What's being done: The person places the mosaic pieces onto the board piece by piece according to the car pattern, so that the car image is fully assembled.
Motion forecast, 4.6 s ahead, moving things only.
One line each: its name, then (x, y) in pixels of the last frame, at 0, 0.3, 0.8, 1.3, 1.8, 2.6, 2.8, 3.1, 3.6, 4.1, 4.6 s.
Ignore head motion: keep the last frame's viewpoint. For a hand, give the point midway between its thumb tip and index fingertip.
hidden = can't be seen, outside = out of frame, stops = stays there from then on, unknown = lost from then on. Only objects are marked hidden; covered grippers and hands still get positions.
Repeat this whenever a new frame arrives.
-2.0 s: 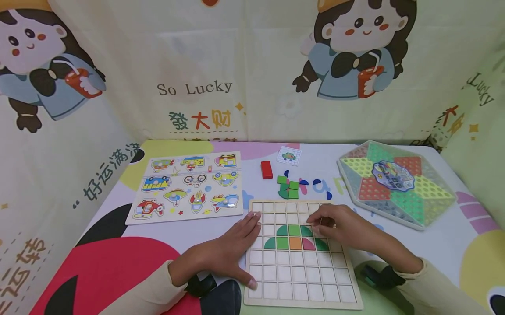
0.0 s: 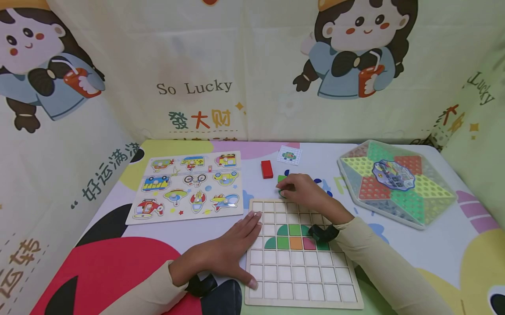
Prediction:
dark green quarter-circle tile: (282, 193) (281, 194) (281, 195) (280, 195) (281, 195) (273, 209) (272, 215) (270, 226) (268, 242) (269, 257) (270, 257)
right hand: (279, 192) (279, 192) (280, 195) (280, 196) (280, 197) (272, 210) (270, 218) (267, 229) (267, 247) (266, 259) (268, 258)

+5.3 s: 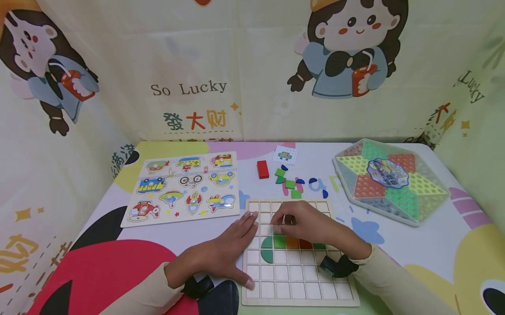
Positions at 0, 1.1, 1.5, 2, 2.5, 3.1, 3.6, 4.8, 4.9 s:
green square tile: (296, 194) (296, 194) (296, 194) (295, 193) (294, 193) (293, 193) (288, 205) (280, 239) (279, 243)
right hand: (275, 230) (297, 193) (296, 191) (294, 194) (294, 193) (293, 191) (288, 204) (278, 240) (277, 244)

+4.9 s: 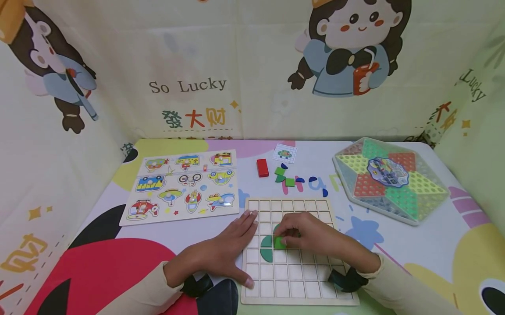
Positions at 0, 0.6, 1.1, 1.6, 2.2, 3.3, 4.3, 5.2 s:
green square tile: (279, 243) (279, 255) stops
right hand: (277, 243) (275, 256) (275, 255) (276, 240) (287, 198) (292, 176) (288, 182) (289, 180)

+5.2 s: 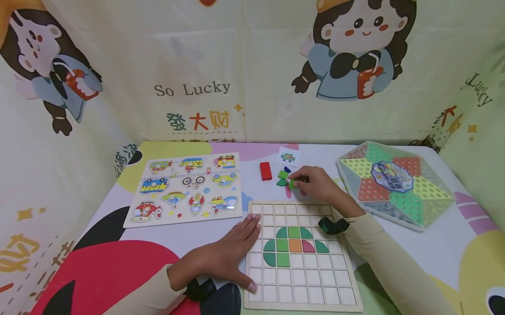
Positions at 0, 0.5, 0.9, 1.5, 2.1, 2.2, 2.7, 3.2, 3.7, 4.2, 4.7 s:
green square tile: (293, 184) (296, 196) (295, 208) (292, 231) (293, 254) (294, 257) (295, 260) stops
right hand: (292, 183) (296, 195) (296, 207) (291, 231) (291, 254) (292, 257) (293, 264) (293, 259) (291, 246) (288, 219) (288, 195)

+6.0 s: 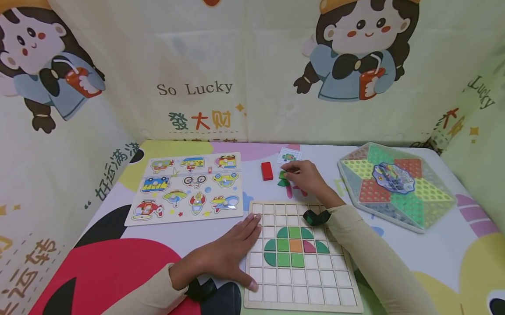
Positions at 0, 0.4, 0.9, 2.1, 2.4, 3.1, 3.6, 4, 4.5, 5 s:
green square tile: (282, 175) (282, 175) (282, 176) (283, 177) (284, 177) (289, 192) (293, 210) (294, 233) (304, 248) (311, 256)
right hand: (283, 172) (282, 173) (281, 175) (283, 174) (285, 176) (289, 192) (294, 210) (293, 233) (304, 249) (311, 257)

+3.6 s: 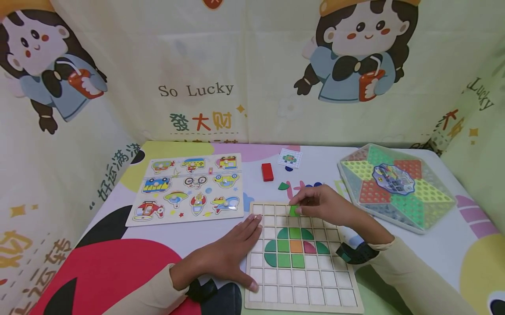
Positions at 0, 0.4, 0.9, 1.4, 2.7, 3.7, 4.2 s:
green square tile: (294, 211) (295, 233) (304, 249) (312, 256) (311, 261) stops
right hand: (294, 210) (293, 233) (304, 250) (311, 258) (298, 239) (287, 195) (285, 185)

